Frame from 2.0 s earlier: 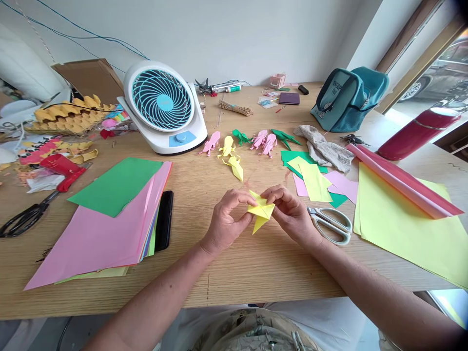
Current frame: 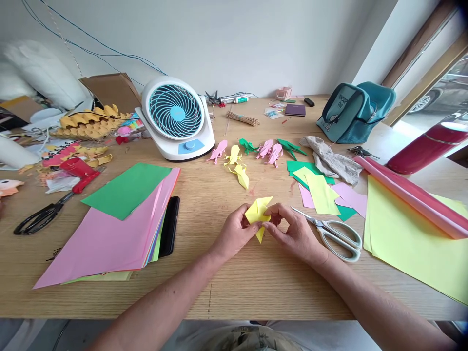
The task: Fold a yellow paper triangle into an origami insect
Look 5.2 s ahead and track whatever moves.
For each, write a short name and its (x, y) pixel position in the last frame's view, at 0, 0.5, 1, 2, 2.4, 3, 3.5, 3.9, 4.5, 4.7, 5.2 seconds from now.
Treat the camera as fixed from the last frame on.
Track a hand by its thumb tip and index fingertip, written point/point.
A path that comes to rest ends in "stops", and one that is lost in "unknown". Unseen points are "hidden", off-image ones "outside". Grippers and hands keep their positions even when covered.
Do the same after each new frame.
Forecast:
yellow folded origami paper: (258, 213) (259, 213) (258, 215) (258, 218) (259, 220) (259, 223) (266, 218) (259, 227) (259, 227) (256, 230) (257, 242)
left hand: (272, 224)/(264, 215) (265, 218)/(258, 214) (264, 216)/(257, 215) (256, 222)/(256, 211) (259, 221)/(258, 202) (257, 210)/(254, 210) (269, 222)/(263, 210) (258, 217)/(255, 217) (264, 223)/(261, 217) (266, 227)/(262, 218) (266, 221)/(269, 228)
right hand: (263, 225)/(267, 221) (260, 229)/(265, 220) (257, 232)/(266, 225) (269, 222)/(260, 213) (266, 222)/(258, 212) (265, 233)/(255, 211) (272, 210)/(273, 219) (266, 219)/(264, 219) (272, 217)/(268, 202) (277, 233)/(263, 211) (272, 240)/(267, 238)

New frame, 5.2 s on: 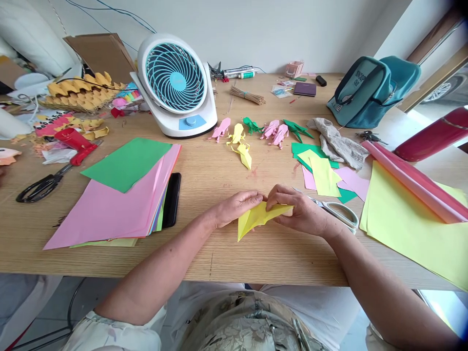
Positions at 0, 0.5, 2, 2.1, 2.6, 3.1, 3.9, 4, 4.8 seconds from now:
yellow folded origami paper: (257, 216) (256, 211) (257, 199) (256, 198) (258, 197) (256, 196) (255, 195) (255, 194) (257, 190)
left hand: (268, 197)/(270, 205) (270, 221)/(272, 200) (260, 206)/(265, 194) (258, 203)/(262, 191) (254, 200)/(260, 194) (259, 198)/(259, 193) (257, 197)/(257, 192) (257, 197)/(256, 191) (253, 194)/(256, 187)
right hand: (272, 216)/(268, 213) (266, 209)/(268, 209) (283, 201)/(283, 202) (280, 203)/(284, 203) (269, 202)/(269, 194) (275, 196)/(274, 194) (283, 194)/(278, 195) (283, 192)/(281, 190) (282, 187)/(279, 181)

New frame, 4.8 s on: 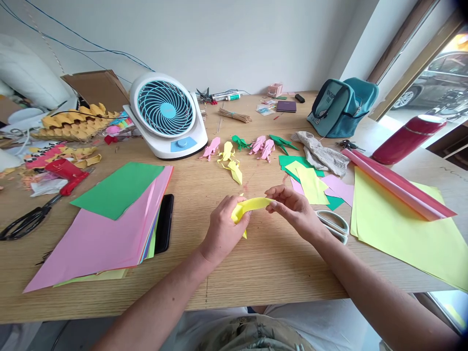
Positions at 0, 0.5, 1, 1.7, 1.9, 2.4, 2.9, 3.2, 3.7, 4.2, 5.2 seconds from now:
yellow folded origami paper: (247, 207) (255, 206) (257, 206) (255, 211) (256, 211) (250, 210) (243, 209) (245, 211) stops
left hand: (245, 210)/(246, 203) (248, 211)/(255, 202) (250, 212)/(255, 202) (251, 213)/(256, 205) (251, 214)/(257, 206) (247, 212)/(253, 205) (247, 209)/(248, 204) (250, 212)/(250, 205) (246, 210)/(248, 205) (245, 210)/(248, 205) (249, 212)/(253, 208)
right hand: (270, 202)/(267, 196) (269, 201)/(269, 203) (270, 197)/(267, 202) (262, 206)/(263, 203) (262, 206)/(262, 207) (276, 192)/(267, 196) (266, 206)/(262, 196) (265, 205)/(264, 198) (276, 202)/(271, 205) (277, 200)/(274, 205) (268, 205)/(262, 200)

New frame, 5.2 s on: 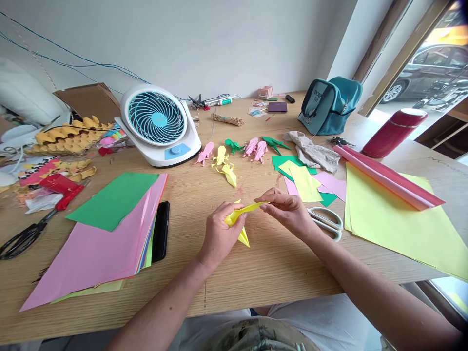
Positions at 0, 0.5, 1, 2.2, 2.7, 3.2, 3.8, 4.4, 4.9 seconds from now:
yellow folded origami paper: (239, 215) (244, 217) (254, 251) (258, 251) (252, 249) stops
left hand: (243, 214)/(246, 210) (254, 216)/(250, 214) (245, 211)/(253, 207) (235, 211)/(247, 216) (238, 209)/(243, 213) (236, 209)/(239, 217) (245, 211)/(243, 215) (243, 209)/(240, 219) (244, 209)/(241, 218)
right hand: (260, 206)/(254, 202) (254, 216)/(252, 213) (250, 235)/(251, 241) (249, 237)/(245, 243) (244, 243)/(246, 239) (244, 237)/(246, 239) (246, 235)/(248, 236) stops

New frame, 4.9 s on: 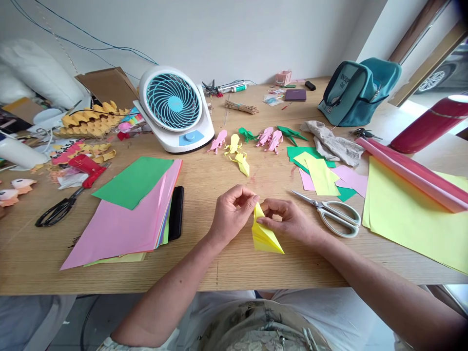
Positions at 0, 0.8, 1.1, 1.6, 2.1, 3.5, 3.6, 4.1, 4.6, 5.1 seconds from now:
yellow folded origami paper: (263, 234) (267, 206) (263, 206) (260, 201) (249, 191) (244, 188) (245, 188) (247, 191) (248, 194) (244, 193)
left hand: (259, 196)/(255, 205) (280, 215)/(273, 197) (277, 213)/(269, 195) (265, 205)/(266, 190) (260, 195)/(253, 180) (256, 191)/(241, 171) (255, 192)/(242, 172) (252, 198)/(246, 190) (252, 195)/(254, 183) (255, 196)/(255, 184)
right hand: (258, 222)/(258, 222) (274, 198)/(280, 201) (273, 202)/(272, 205) (273, 204)/(267, 204) (272, 201)/(270, 202) (257, 212)/(261, 217) (258, 210)/(263, 216) (269, 210)/(273, 221) (273, 209)/(279, 221) (260, 215)/(267, 224)

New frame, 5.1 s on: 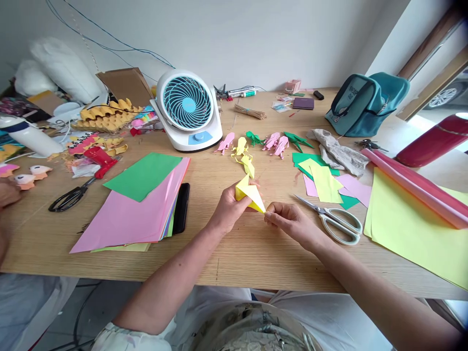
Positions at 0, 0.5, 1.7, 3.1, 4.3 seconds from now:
yellow folded origami paper: (249, 193) (250, 193) (250, 193) (260, 202) (267, 207)
left hand: (260, 196)/(261, 185) (259, 195)/(260, 187) (260, 196)/(262, 188) (266, 207)/(266, 204) (271, 211)/(273, 205)
right hand: (263, 214)/(269, 224) (265, 211)/(272, 220) (268, 209)/(267, 213) (281, 205)/(276, 207) (276, 205)/(275, 204)

